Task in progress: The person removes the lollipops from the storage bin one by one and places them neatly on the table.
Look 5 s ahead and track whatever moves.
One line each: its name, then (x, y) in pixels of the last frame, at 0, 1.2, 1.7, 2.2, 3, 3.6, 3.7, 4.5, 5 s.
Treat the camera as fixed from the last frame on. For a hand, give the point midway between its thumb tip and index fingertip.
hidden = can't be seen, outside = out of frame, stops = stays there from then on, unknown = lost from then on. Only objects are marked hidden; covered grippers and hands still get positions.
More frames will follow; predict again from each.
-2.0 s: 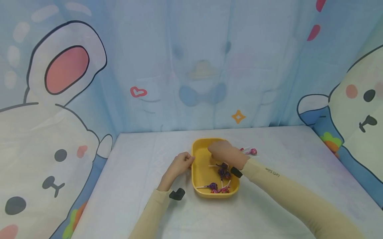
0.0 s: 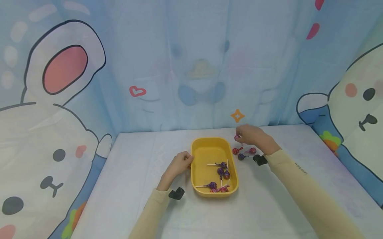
pink lollipop: (237, 137) (240, 145) stops
right hand: (246, 139) (250, 146) (250, 145) (249, 143) (242, 139) (232, 139) (230, 141) (228, 161) (230, 164)

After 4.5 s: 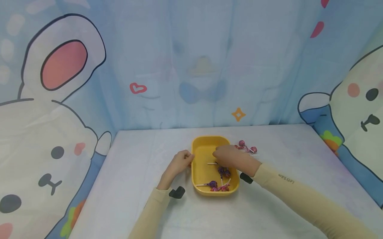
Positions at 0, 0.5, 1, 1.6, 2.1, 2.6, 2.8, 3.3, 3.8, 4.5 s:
purple lollipop: (218, 164) (218, 164) (218, 160) (217, 160) (216, 159) (217, 151) (221, 149) (231, 147) (247, 150) (257, 158)
right hand: (228, 160) (230, 163) (232, 162) (231, 162) (228, 161) (229, 155) (232, 153) (241, 151) (254, 153) (265, 160)

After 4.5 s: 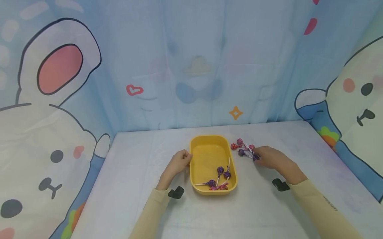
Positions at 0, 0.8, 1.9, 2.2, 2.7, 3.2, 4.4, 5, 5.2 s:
right hand: (262, 158) (262, 161) (258, 154) (255, 153) (247, 150) (240, 152) (228, 168) stops

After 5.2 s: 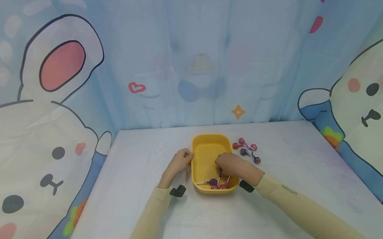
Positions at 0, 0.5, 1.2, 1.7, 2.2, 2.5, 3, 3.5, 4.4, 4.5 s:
purple lollipop: (221, 171) (220, 170) (219, 165) (221, 160) (225, 156) (231, 153) (242, 149) (252, 148) (259, 153) (259, 153)
right hand: (231, 169) (231, 168) (230, 165) (231, 160) (235, 157) (240, 154) (250, 149) (260, 150) (268, 154) (268, 153)

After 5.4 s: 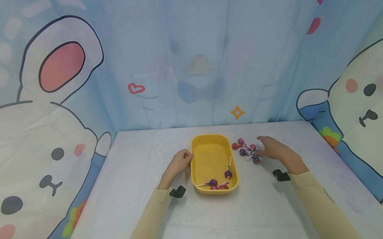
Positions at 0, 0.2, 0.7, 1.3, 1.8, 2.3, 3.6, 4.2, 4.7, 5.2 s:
purple lollipop: (228, 174) (228, 174) (228, 174) (228, 174) (228, 174) (228, 174) (225, 173) (222, 167) (221, 162) (225, 158)
right hand: (265, 145) (262, 144) (256, 143) (244, 145) (234, 156) (233, 169) (235, 173) (229, 169) (229, 165) (234, 160)

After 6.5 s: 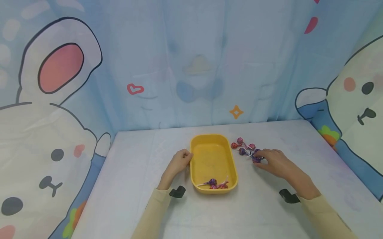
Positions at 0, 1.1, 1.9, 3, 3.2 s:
purple lollipop: (258, 159) (267, 161) (266, 161) hidden hidden
right hand: (262, 160) (273, 162) (268, 155) (244, 151) (239, 154)

